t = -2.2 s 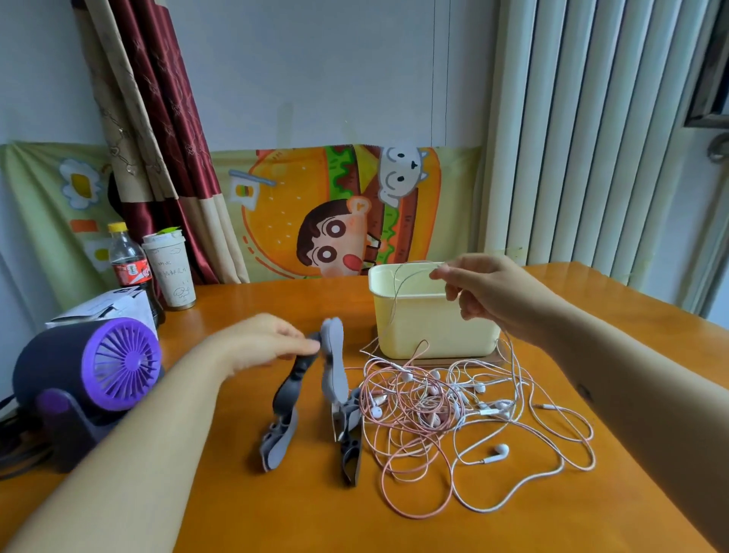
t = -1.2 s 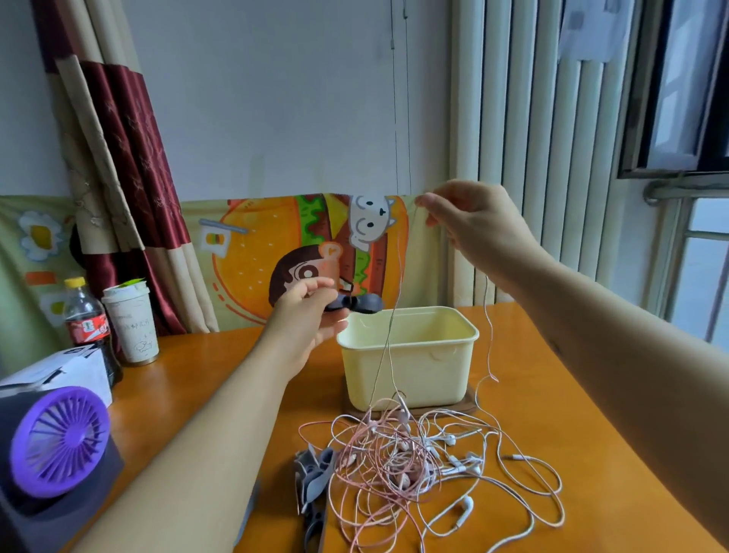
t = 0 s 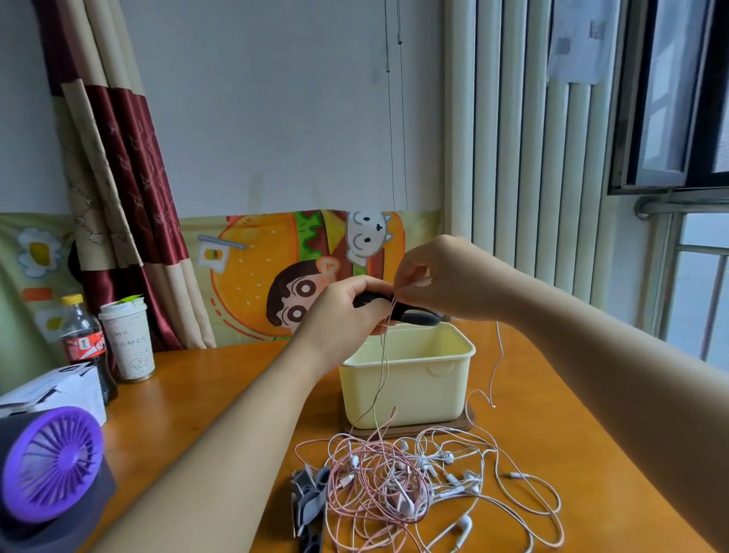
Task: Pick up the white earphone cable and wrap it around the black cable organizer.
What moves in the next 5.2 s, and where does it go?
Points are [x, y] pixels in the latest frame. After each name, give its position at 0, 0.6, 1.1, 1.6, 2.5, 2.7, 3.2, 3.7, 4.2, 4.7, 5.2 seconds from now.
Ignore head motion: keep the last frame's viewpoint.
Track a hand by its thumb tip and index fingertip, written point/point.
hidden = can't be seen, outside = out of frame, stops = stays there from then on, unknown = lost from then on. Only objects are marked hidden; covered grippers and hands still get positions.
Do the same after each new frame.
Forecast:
black cable organizer: [396, 309] [401, 305] [395, 331] [365, 317] [338, 327] [353, 330] [386, 337] [399, 341] [406, 368] [379, 374] [379, 359]
white earphone cable: [393, 301] [404, 280] [406, 278] [373, 316] [354, 356] [365, 345] [389, 345] [398, 340] [405, 341] [393, 359] [388, 364]
left hand: [390, 296]/[404, 290] [407, 299]/[404, 288] [402, 331]/[398, 319] [365, 318]/[363, 309] [341, 323]/[338, 315] [354, 327]/[351, 318] [391, 339]/[389, 324] [405, 341]/[408, 326] [410, 369]/[413, 359] [378, 373]/[381, 366] [377, 360]/[382, 356]
right hand: [392, 288]/[389, 290] [409, 243]/[403, 246] [434, 177]/[426, 182] [448, 297]/[446, 293] [383, 446]/[371, 445] [404, 375]/[392, 385] [388, 325]/[386, 330] [400, 287]/[401, 293] [405, 268]/[405, 271] [420, 335]/[420, 330] [388, 373]/[386, 374]

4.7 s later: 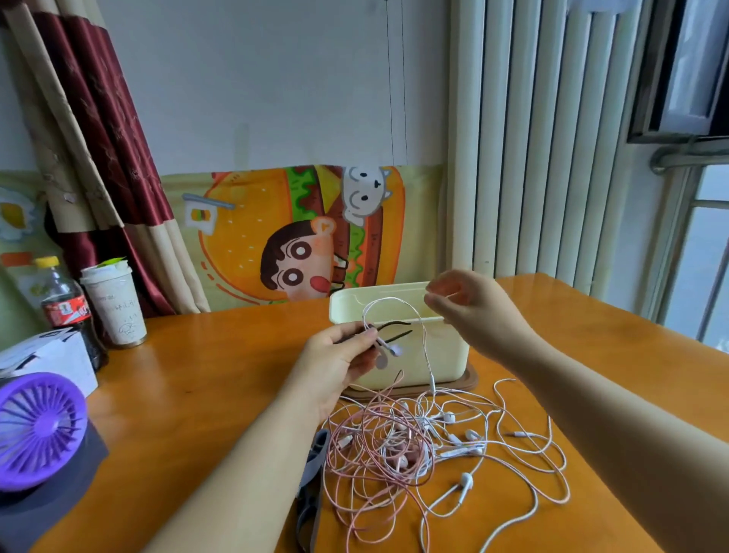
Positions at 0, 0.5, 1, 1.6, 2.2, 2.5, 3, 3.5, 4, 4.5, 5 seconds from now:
black cable organizer: [378, 335] [377, 320] [364, 315] [360, 305] [365, 302] [366, 305] [364, 314] [378, 318] [401, 362] [396, 344] [362, 309]
white earphone cable: [393, 319] [388, 325] [372, 325] [367, 316] [372, 311] [372, 312] [374, 314] [386, 319] [396, 365] [395, 358] [372, 312]
left hand: [377, 334]/[380, 327] [376, 321]/[381, 317] [359, 312]/[363, 308] [356, 305]/[364, 301] [363, 303]/[364, 301] [367, 304]/[364, 302] [369, 301]/[377, 308] [385, 315]/[392, 312] [406, 373]/[380, 341] [395, 353]/[384, 319] [361, 304]/[381, 304]
right hand: [423, 293]/[423, 288] [387, 334]/[386, 335] [381, 330]/[386, 316] [366, 317]/[371, 308] [376, 311]/[378, 304] [371, 315]/[376, 306] [373, 314]/[373, 305] [405, 284]/[405, 293] [407, 335]/[387, 328] [399, 352]/[388, 356] [381, 320]/[371, 330]

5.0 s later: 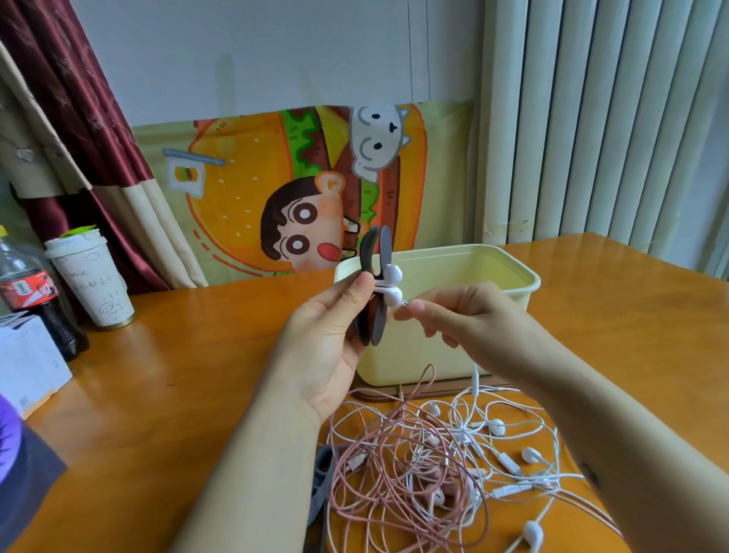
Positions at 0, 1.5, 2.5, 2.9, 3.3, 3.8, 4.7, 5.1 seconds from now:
black cable organizer: [375, 285] [414, 301] [384, 272] [359, 275] [380, 295] [434, 323] [353, 267] [342, 274]
white earphone cable: [391, 290] [430, 304] [400, 273] [371, 273] [398, 298] [449, 333] [364, 263] [347, 265]
left hand: [374, 278]/[406, 277] [426, 297]/[427, 285] [389, 274]/[410, 263] [366, 269]/[380, 264] [396, 293]/[385, 282] [447, 339]/[436, 308] [355, 273]/[362, 260] [336, 272]/[342, 269]
right hand: [405, 301]/[389, 315] [454, 237]/[446, 241] [403, 306]/[405, 338] [383, 344]/[374, 354] [407, 290]/[401, 301] [446, 260]/[439, 262] [400, 324]/[374, 324] [406, 318]/[382, 318]

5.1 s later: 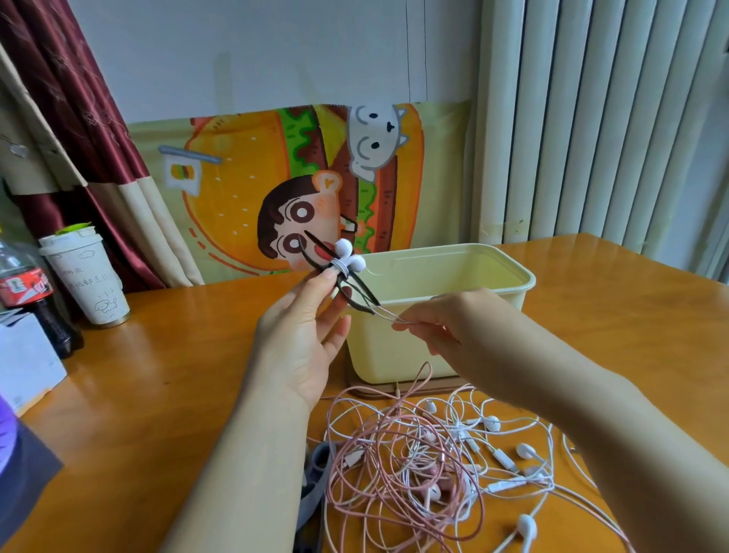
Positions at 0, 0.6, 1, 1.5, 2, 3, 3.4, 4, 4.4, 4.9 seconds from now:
black cable organizer: [341, 273] [427, 327] [454, 312] [345, 255] [395, 289] [411, 266] [354, 265] [384, 295] [446, 329] [375, 261]
white earphone cable: [345, 263] [442, 331] [467, 321] [353, 248] [406, 295] [419, 265] [361, 257] [399, 294] [458, 333] [380, 255]
left hand: [335, 270]/[341, 267] [428, 334]/[429, 309] [453, 334]/[456, 300] [340, 263]/[343, 239] [406, 297]/[396, 275] [421, 284]/[420, 250] [347, 264]/[359, 252] [388, 290]/[396, 277] [435, 334]/[443, 309] [371, 271]/[396, 246]
right hand: [404, 316]/[380, 316] [466, 244]/[463, 242] [466, 254]/[457, 265] [392, 297]/[386, 313] [418, 273]/[423, 280] [408, 285]/[413, 313] [395, 321]/[378, 318] [430, 291]/[416, 293] [466, 254]/[470, 273] [400, 305]/[391, 323]

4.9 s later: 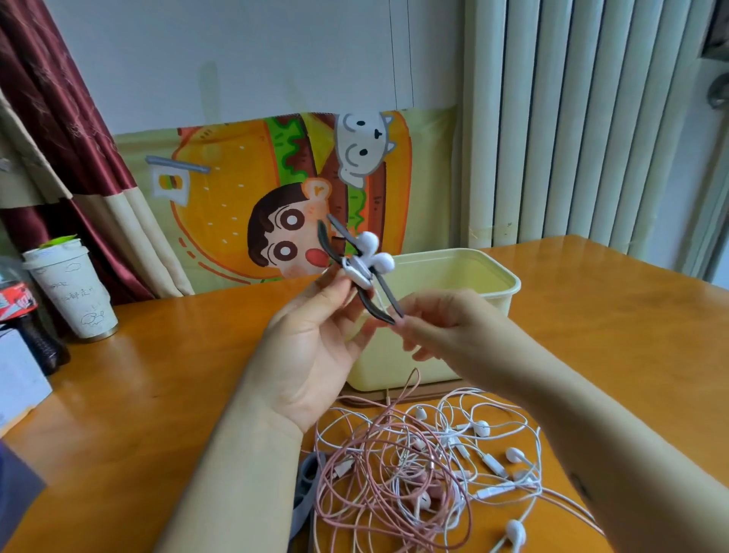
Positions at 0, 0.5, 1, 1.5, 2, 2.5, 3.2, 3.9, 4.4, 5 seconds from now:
black cable organizer: [358, 271] [392, 314] [422, 361] [344, 277] [397, 316] [423, 336] [337, 284] [418, 348] [410, 352] [359, 283]
white earphone cable: [363, 265] [403, 319] [433, 369] [347, 269] [406, 321] [432, 341] [341, 278] [427, 352] [419, 354] [362, 277]
left hand: [355, 281]/[379, 256] [399, 321]/[397, 302] [412, 367]/[423, 335] [341, 282]/[351, 269] [408, 321]/[402, 301] [423, 349]/[430, 319] [332, 288]/[335, 280] [410, 352]/[415, 328] [409, 353]/[410, 327] [355, 294]/[371, 281]
right hand: [385, 313]/[377, 332] [412, 290]/[415, 297] [431, 284]/[441, 300] [383, 317]/[374, 327] [409, 300]/[413, 306] [400, 282]/[415, 314] [386, 315]/[379, 322] [414, 282]/[429, 286] [422, 284]/[430, 292] [382, 321]/[375, 344]

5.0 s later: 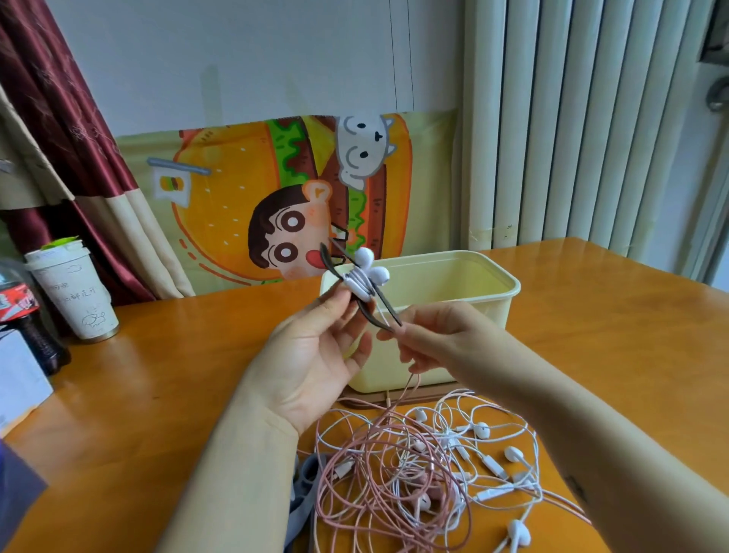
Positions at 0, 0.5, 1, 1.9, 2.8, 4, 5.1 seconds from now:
black cable organizer: [359, 285] [356, 299] [405, 355] [338, 286] [418, 383] [392, 331] [356, 280]
white earphone cable: [362, 279] [364, 296] [416, 358] [343, 280] [427, 390] [402, 335] [358, 273]
left hand: [355, 296]/[371, 284] [353, 303]/[364, 292] [400, 365]/[409, 337] [337, 291]/[346, 275] [418, 382]/[418, 358] [397, 335]/[396, 316] [352, 284]/[372, 266]
right hand: [381, 323]/[375, 346] [399, 309]/[394, 317] [410, 321]/[427, 313] [374, 327]/[362, 341] [436, 310]/[429, 301] [412, 287]/[404, 298] [386, 312]/[371, 331]

